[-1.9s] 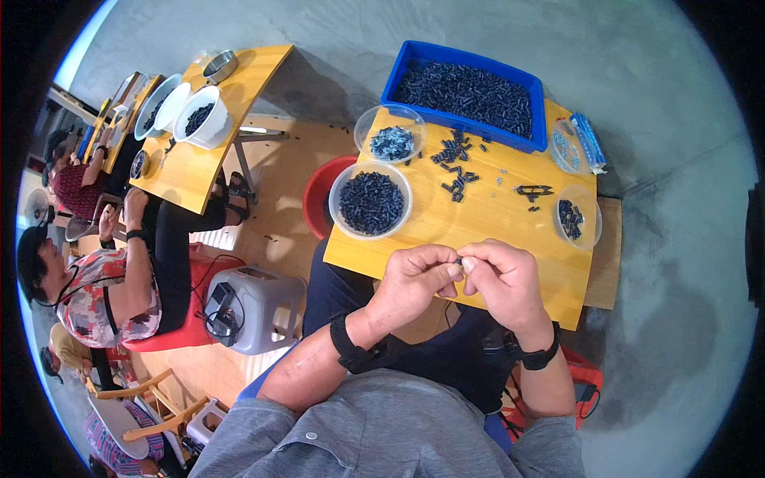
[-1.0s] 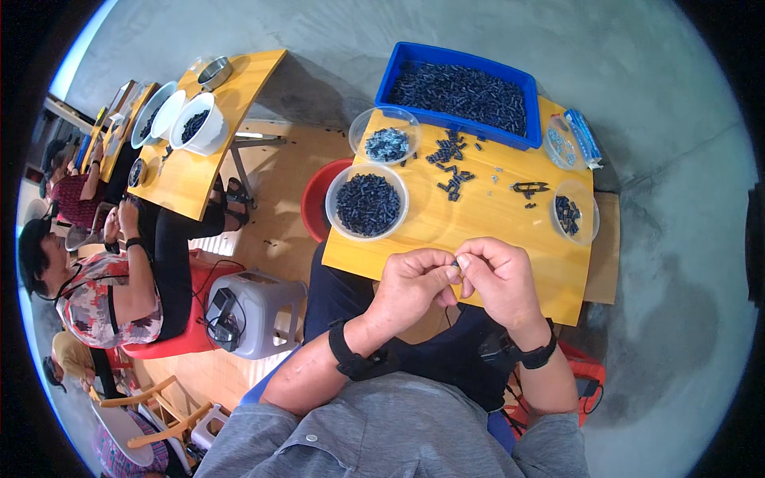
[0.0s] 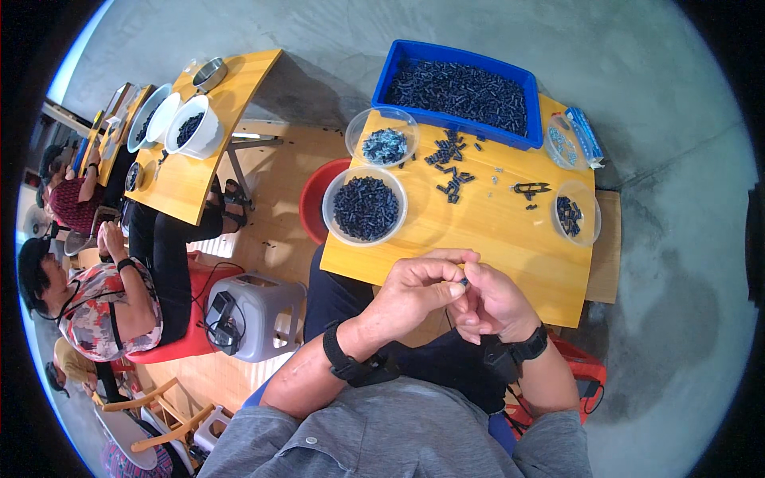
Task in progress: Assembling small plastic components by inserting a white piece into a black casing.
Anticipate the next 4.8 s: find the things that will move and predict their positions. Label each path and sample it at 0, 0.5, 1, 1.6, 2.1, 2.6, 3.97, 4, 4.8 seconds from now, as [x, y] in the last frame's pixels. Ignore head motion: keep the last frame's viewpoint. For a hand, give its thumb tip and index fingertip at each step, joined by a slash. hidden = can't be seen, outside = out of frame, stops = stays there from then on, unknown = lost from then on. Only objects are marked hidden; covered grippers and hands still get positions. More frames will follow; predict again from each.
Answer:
black plastic casing: [464, 282] [455, 264] [458, 268] [462, 264] [468, 262] [468, 275] hidden hidden hidden
left hand: [460, 285]/[470, 285] [451, 272]/[460, 265] [458, 275]/[464, 270] [459, 272]/[465, 268] [464, 271]/[470, 268] [466, 279]/[475, 281] [430, 256]/[433, 256] stops
right hand: [474, 255]/[468, 305] [462, 257]/[463, 261] [465, 255]/[461, 266] [467, 250]/[464, 260] [480, 243]/[465, 289] [472, 256]/[463, 295] [543, 207]/[546, 209] [532, 208]/[534, 207] [466, 212]/[466, 204]

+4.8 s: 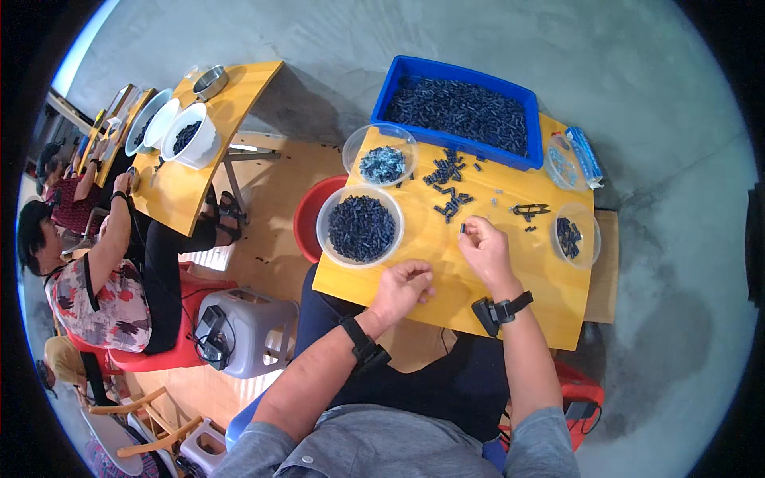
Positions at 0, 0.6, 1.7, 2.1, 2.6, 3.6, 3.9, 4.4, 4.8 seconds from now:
black plastic casing: [463, 228] [453, 265] [434, 269] [433, 266] [450, 272] [455, 287] [452, 288] [460, 279] [455, 285]
tiny whitish insert: [488, 215] [488, 215] [491, 203] [492, 228] [486, 249] [458, 288] hidden hidden hidden
left hand: [431, 276]/[433, 276] [451, 273]/[453, 263] [434, 274]/[435, 274] [433, 271]/[436, 270] [447, 278]/[451, 275] [453, 290]/[457, 290] [452, 290]/[457, 291] [457, 284]/[462, 287] [454, 290]/[459, 293]
right hand: [463, 234]/[463, 225] [455, 273]/[461, 258] [486, 216]/[492, 217] [491, 226]/[488, 228] [488, 247]/[481, 250] [461, 281]/[461, 281] [458, 286]/[460, 283] [466, 285]/[469, 280] [464, 288]/[465, 286]

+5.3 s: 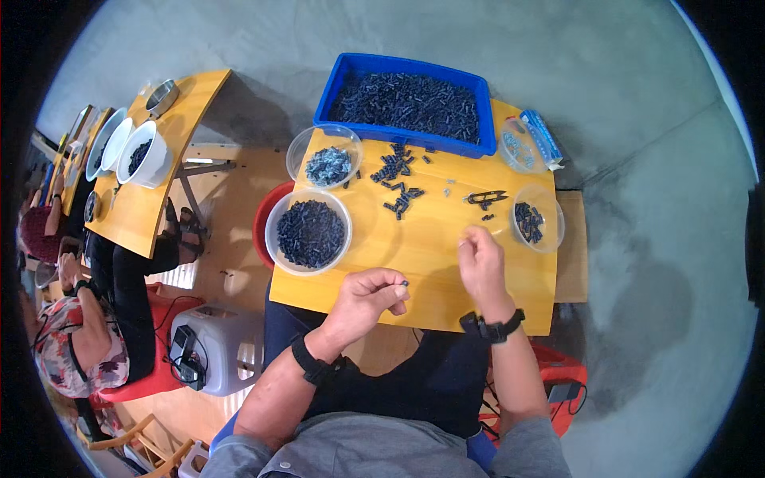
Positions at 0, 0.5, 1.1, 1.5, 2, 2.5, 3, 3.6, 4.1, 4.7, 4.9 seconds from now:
small black plastic plug: [488, 217] [487, 218] [486, 220] [473, 226] [453, 237] [427, 250] [408, 280] [399, 283] [396, 284] [403, 286] [407, 281]
right hand: [463, 244]/[464, 238] [481, 221]/[487, 216] [479, 228]/[480, 225] [442, 241]/[439, 241] [439, 242]/[436, 241] [438, 246]/[431, 241] [421, 277]/[415, 270] [415, 282]/[407, 278] [409, 283]/[406, 279] [416, 287]/[412, 283] [434, 271]/[421, 281]

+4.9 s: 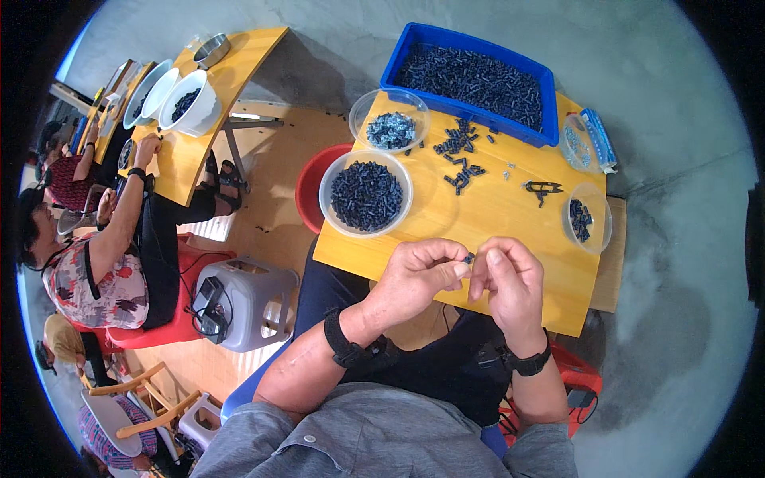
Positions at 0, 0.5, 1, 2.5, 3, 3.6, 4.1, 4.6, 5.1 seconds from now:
black plastic casing: [467, 259] [468, 273] [467, 274] [574, 200] hidden hidden hidden hidden hidden
black plastic casing: [458, 191] [458, 191] [458, 191] [458, 191] [458, 191] [458, 211] [463, 236] [454, 246] [447, 255]
small black plastic plug: [471, 256] [469, 272] [468, 273] [576, 200] hidden hidden hidden hidden hidden
left hand: [462, 268]/[467, 269] [465, 281]/[472, 276] [463, 278]/[473, 277] [436, 253]/[438, 241] [434, 251]/[438, 244] [437, 241]/[440, 234] [455, 245]/[460, 238] [453, 261]/[454, 266] [441, 256]/[445, 259]
right hand: [495, 250]/[479, 259] [487, 246]/[460, 289] [477, 249]/[469, 299] [567, 209]/[569, 212] [457, 196]/[470, 197] [460, 217]/[461, 216] [464, 243]/[462, 242] [462, 266]/[461, 266] [514, 211]/[515, 204]

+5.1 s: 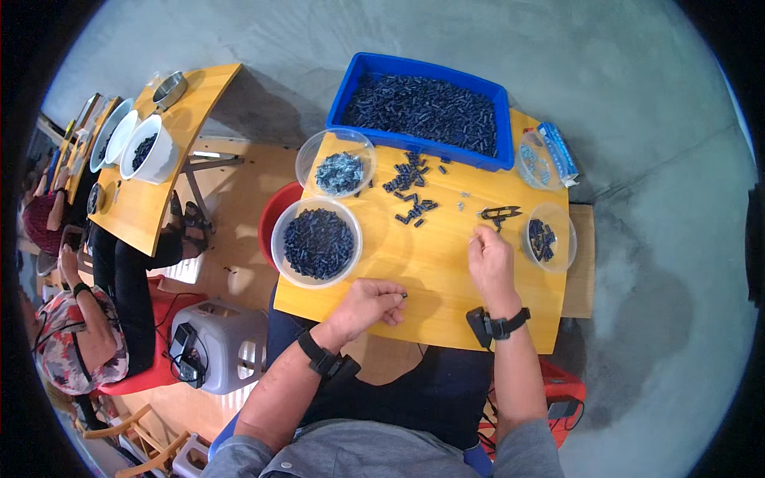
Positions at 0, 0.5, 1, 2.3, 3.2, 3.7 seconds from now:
black plastic casing: [405, 295] [406, 295] [403, 295] [401, 292] [406, 291] [411, 311]
tiny whitish insert: hidden hidden hidden [475, 225] [453, 263] [427, 300]
left hand: [400, 295]/[406, 296] [400, 296]/[405, 297] [399, 297]/[404, 295] [397, 295]/[402, 292] [398, 293]/[406, 291] [404, 313]/[413, 309]
right hand: [472, 241]/[473, 233] [478, 223]/[478, 216] [479, 221]/[480, 211] [478, 228]/[481, 228] [458, 265]/[453, 265] [439, 302]/[429, 296]

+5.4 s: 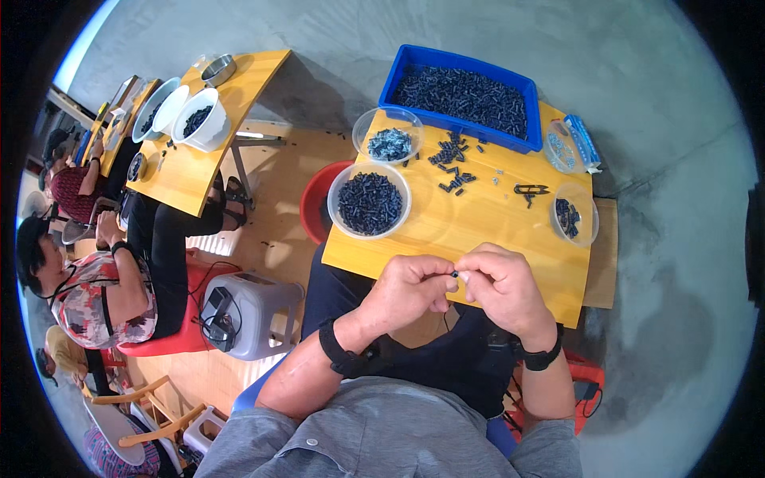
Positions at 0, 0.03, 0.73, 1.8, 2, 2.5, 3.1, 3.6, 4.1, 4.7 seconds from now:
black plastic casing: [454, 274] [454, 272] [462, 265] [446, 276] [442, 276] [432, 268] [427, 263] [451, 255] [464, 260] [458, 265]
small black plastic plug: [528, 203] [528, 203] [528, 203] [528, 203] [528, 203] [528, 203] [529, 199] [508, 218] [484, 245] [466, 256]
left hand: [453, 280]/[459, 279] [453, 279]/[459, 278] [457, 271]/[464, 271] [443, 279]/[447, 281] [439, 280]/[442, 281] [429, 272]/[432, 271] [425, 268]/[427, 266] [448, 260]/[451, 259] [459, 266]/[464, 262] [455, 271]/[460, 270]
right hand: [468, 272]/[462, 272] [467, 271]/[461, 271] [474, 270]/[472, 267] [487, 210]/[486, 211] [501, 212]/[500, 212] [492, 229]/[495, 230] [528, 205]/[532, 211] [507, 220]/[506, 220] [490, 245]/[485, 241] [476, 259]/[471, 252]

